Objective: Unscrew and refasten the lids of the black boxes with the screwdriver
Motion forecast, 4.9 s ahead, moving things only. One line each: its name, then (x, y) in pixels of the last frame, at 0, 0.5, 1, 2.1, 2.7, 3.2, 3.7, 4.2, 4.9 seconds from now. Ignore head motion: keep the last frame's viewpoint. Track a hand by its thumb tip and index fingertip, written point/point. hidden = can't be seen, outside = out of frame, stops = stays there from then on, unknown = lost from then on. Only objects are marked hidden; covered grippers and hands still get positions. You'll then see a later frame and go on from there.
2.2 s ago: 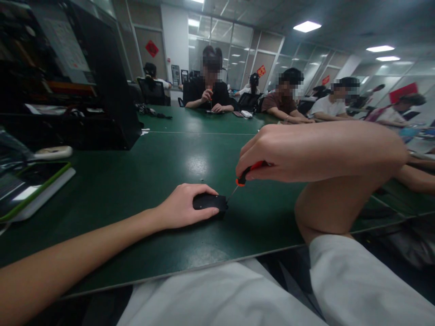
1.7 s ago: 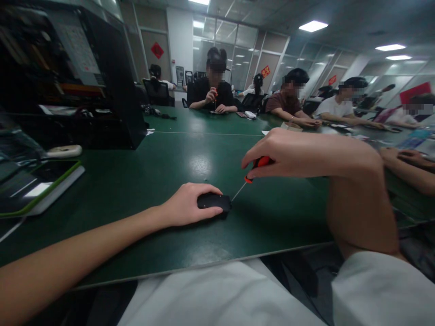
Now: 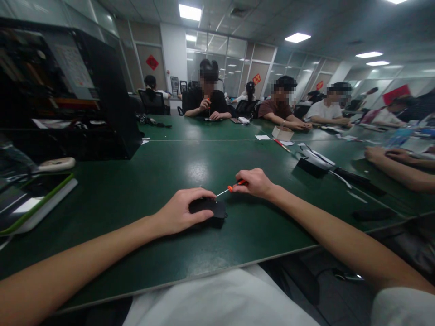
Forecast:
orange and black screwdriver: (232, 188) (224, 196) (223, 194) stops
black box with green circuit board: (209, 214) (205, 215) (205, 213) (202, 211) (201, 209) (262, 173) (293, 178) (346, 186) hidden
flat black lid: (208, 207) (205, 207) (205, 206) (183, 194) (197, 180) (199, 181) (203, 191) (207, 206) (335, 176)
left hand: (211, 210)/(215, 197) (194, 212)/(199, 199) (195, 213)/(199, 198) (196, 193)/(200, 196) (197, 179)/(200, 187) (199, 184)/(200, 187) (201, 185)/(202, 192) (207, 207)/(222, 207) (205, 203)/(216, 200)
right hand: (232, 192)/(238, 182) (226, 200)/(228, 191) (224, 199)/(227, 191) (223, 194)/(221, 191) (211, 227)/(203, 193) (262, 179)/(257, 168) unknown

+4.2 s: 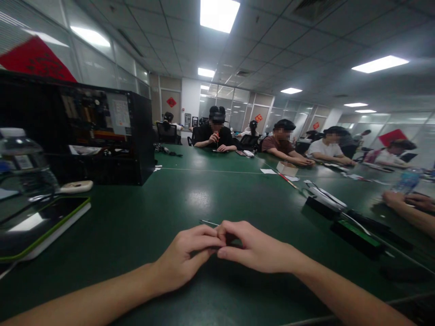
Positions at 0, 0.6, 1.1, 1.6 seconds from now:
flat black lid: (216, 245) (341, 221) (351, 226) (349, 222)
left hand: (216, 247)/(231, 248) (212, 241)/(224, 238) (212, 243)/(224, 242) (213, 244)/(224, 245)
right hand: (217, 256)/(221, 248) (337, 224)/(332, 216) (344, 224)/(343, 221) (340, 223)/(337, 219)

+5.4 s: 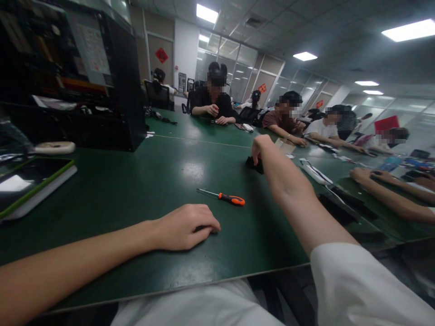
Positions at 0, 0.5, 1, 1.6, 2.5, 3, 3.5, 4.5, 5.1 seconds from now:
orange and black screwdriver: (226, 197) (226, 197) (226, 197) (234, 208) (234, 185) (236, 177) (229, 173) (215, 170) (210, 171)
black box with green circuit board: hidden hidden (203, 192) (208, 207) (212, 217) stops
flat black lid: hidden hidden (204, 186) (208, 201) (213, 211) stops
left hand: (211, 229)/(220, 234) (210, 230)/(220, 233) (198, 198)/(193, 176) (211, 210)/(211, 197) (212, 220)/(219, 205) (211, 220)/(220, 204) (208, 222)/(220, 209) stops

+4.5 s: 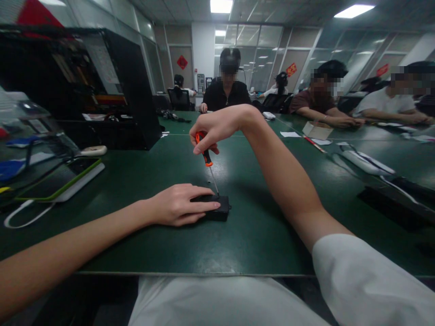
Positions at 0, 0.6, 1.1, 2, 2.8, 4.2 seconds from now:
orange and black screwdriver: (207, 158) (201, 160) (212, 160) (211, 170) (193, 178) (195, 176)
left hand: (200, 213)/(217, 206) (202, 213)/(218, 205) (203, 213)/(220, 205) (200, 216)/(211, 197) (199, 215)/(209, 198) (200, 205)/(216, 197)
right hand: (195, 155)/(201, 153) (187, 159)/(193, 153) (211, 161)/(209, 159) (222, 168)/(220, 169) (200, 172)/(203, 180) (201, 168)/(202, 172)

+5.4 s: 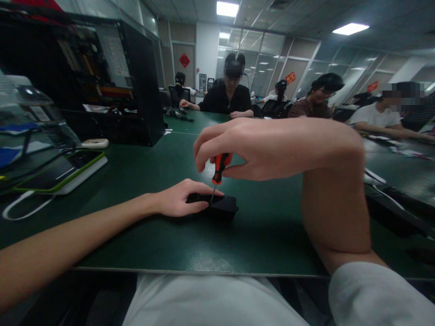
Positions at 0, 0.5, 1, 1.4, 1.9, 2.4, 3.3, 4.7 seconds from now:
orange and black screwdriver: (217, 177) (228, 179) (249, 177) (263, 175) (257, 178) (262, 178) (238, 192) (240, 184)
left hand: (210, 205)/(224, 196) (210, 205)/(225, 195) (226, 212)/(230, 198) (227, 212)/(230, 197) (227, 211)/(231, 198) (227, 212)/(230, 197) (226, 211)/(230, 198) (213, 207)/(218, 195)
right hand: (223, 169)/(208, 176) (229, 182)/(223, 182) unknown

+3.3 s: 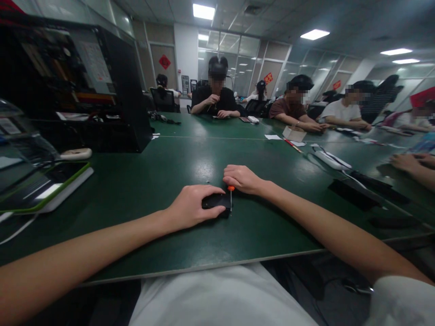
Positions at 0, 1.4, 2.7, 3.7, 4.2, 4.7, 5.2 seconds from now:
orange and black screwdriver: (231, 188) (232, 180) (224, 185) (217, 182) stops
black box with green circuit board: (217, 206) (213, 206) (206, 199) (205, 197) (201, 197) (264, 140) (318, 165)
flat black lid: (216, 200) (213, 197) (206, 192) (187, 159) (189, 164) (196, 170) (200, 180)
left hand: (222, 207)/(225, 194) (210, 204)/(213, 193) (203, 199)/(204, 187) (183, 156)/(197, 164) (186, 162)/(195, 166) (193, 176)/(196, 171) (195, 190)/(203, 173)
right hand: (221, 178)/(231, 185) (226, 174)/(233, 182) (226, 188)/(228, 183) (223, 186)/(215, 180) (200, 215)/(194, 185) (263, 150)/(262, 131) (303, 140)/(303, 136)

